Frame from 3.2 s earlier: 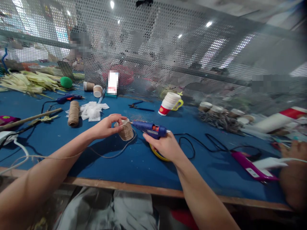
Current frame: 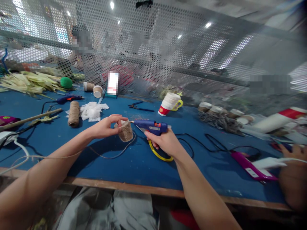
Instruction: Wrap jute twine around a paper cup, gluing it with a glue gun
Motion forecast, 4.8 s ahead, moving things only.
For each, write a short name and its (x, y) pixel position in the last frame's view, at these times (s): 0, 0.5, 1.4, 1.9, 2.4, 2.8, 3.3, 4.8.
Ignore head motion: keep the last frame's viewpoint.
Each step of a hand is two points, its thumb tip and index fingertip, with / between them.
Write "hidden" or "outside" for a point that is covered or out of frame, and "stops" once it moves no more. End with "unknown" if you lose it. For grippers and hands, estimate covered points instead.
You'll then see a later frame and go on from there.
twine-wrapped paper cup: (126, 132) (126, 132) (125, 132) (126, 136) (127, 142) (127, 145) (128, 146) (125, 143)
blue hot glue gun: (152, 126) (154, 121) (159, 123) stops
left hand: (121, 129)/(119, 130) (122, 130)/(119, 130) (123, 130)/(120, 130) (124, 133)/(121, 133) (127, 135)/(121, 134) (126, 137)/(122, 135) (122, 138)/(120, 136) (128, 138)/(123, 137)
right hand: (145, 132)/(149, 139) (147, 127)/(148, 129) (133, 132)/(137, 129) (136, 126)/(138, 130) (137, 129)/(138, 132) (137, 131)/(139, 134) (139, 131)/(144, 135) (136, 134)/(140, 137)

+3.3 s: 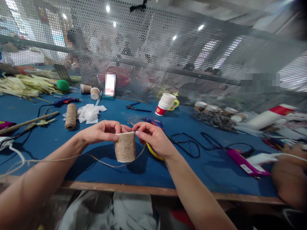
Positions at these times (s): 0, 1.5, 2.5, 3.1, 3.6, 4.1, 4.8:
twine-wrapped paper cup: (125, 148) (123, 144) (125, 142) (124, 140) (124, 137) (122, 132) (121, 131)
blue hot glue gun: (156, 123) (156, 123) (156, 123) (156, 123) (155, 118) (149, 119) (144, 130)
left hand: (119, 139)/(117, 137) (125, 139)/(121, 138) (127, 136)/(126, 136) (124, 133)/(123, 134) (123, 131)/(121, 132) (120, 126)/(118, 127) (121, 125)/(118, 127)
right hand: (136, 132)/(141, 136) (133, 135)/(137, 138) (131, 135)/(133, 139) (155, 118)/(155, 120) (155, 124)/(157, 122) (144, 134)/(141, 130) (140, 136)/(142, 138)

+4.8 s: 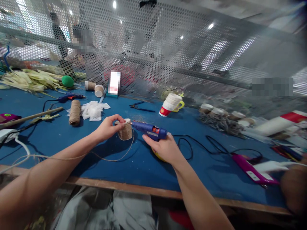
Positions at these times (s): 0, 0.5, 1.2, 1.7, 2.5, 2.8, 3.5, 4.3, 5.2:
blue hot glue gun: (151, 130) (151, 131) (152, 130) (156, 129) (157, 129) (157, 129) (153, 131) (158, 128) (156, 123)
right hand: (144, 136)/(146, 139) (145, 136)/(146, 140) (146, 135)/(146, 138) (149, 134)/(150, 139) (150, 134)/(148, 138) (149, 135)/(149, 139) (146, 137)/(151, 145) (150, 134)/(160, 145) (155, 118)/(161, 126)

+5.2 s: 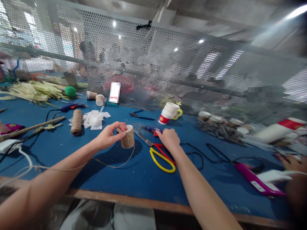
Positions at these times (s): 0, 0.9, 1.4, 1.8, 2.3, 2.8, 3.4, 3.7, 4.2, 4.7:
twine-wrapped paper cup: (127, 137) (130, 143) (131, 145) (132, 147) (132, 147) (132, 151) (133, 153) (133, 154) (132, 152) (141, 140)
strand of jute twine: (106, 165) (110, 163) (111, 163) (112, 160) (111, 158) (112, 159) (111, 157) (111, 159) (109, 169) (112, 171)
left hand: (126, 133)/(123, 133) (130, 138)/(126, 139) (132, 139)/(128, 139) (130, 141)/(128, 142) (129, 139)/(126, 140) (129, 142)/(127, 143) (127, 141)/(126, 141) (129, 144)/(126, 141) (132, 148)/(130, 148) (136, 177)/(129, 189)
right hand: (154, 127)/(160, 135) (141, 137)/(141, 141) (142, 136)/(143, 141) (143, 136)/(144, 140) (145, 137)/(146, 140) (143, 139)/(144, 141) (145, 141)/(150, 144) (144, 142)/(149, 144) (136, 146)/(140, 148) (147, 136)/(149, 137)

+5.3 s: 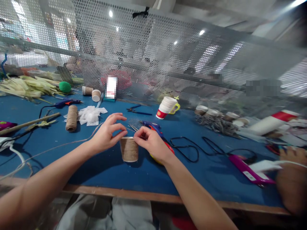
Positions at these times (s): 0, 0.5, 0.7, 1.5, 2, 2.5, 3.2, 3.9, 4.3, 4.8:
twine-wrapped paper cup: (129, 149) (139, 129) (138, 127) (127, 143) (127, 143) (127, 143) (127, 140) (124, 134) stops
blue hot glue gun: (155, 127) (155, 127) (155, 127) (155, 127) (155, 127) (155, 127) (155, 120) (146, 131) stops
strand of jute twine: (82, 141) (99, 145) (99, 145) (105, 162) (104, 160) (104, 161) (103, 151) stops
left hand: (125, 131)/(125, 133) (132, 203)/(141, 207) (128, 161)/(130, 166) (129, 140)/(126, 140) (129, 139)/(127, 139) (125, 136)/(126, 138) (124, 135)/(123, 137) (122, 128)/(119, 129) stops
right hand: (134, 138)/(137, 139) (146, 126)/(148, 128) (148, 125)/(150, 127) (133, 137)/(135, 139) (133, 136)/(135, 138) (134, 139)/(133, 131) (156, 127)/(156, 125) (142, 137)/(148, 143) stops

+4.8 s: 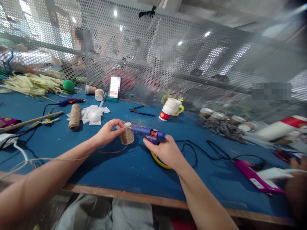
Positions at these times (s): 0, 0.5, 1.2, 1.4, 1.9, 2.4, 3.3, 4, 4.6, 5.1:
blue hot glue gun: (150, 134) (152, 132) (152, 133) (151, 133) (154, 131) (153, 131) (154, 131) (161, 122) (160, 127) (160, 127)
right hand: (145, 140)/(151, 146) (147, 138)/(154, 146) (147, 139)/(153, 147) (145, 141)/(153, 147) (148, 137)/(154, 144) (147, 137)/(154, 145) (148, 138)/(154, 145) (157, 124)/(157, 130) (142, 133)/(143, 129) (138, 133)/(137, 136)

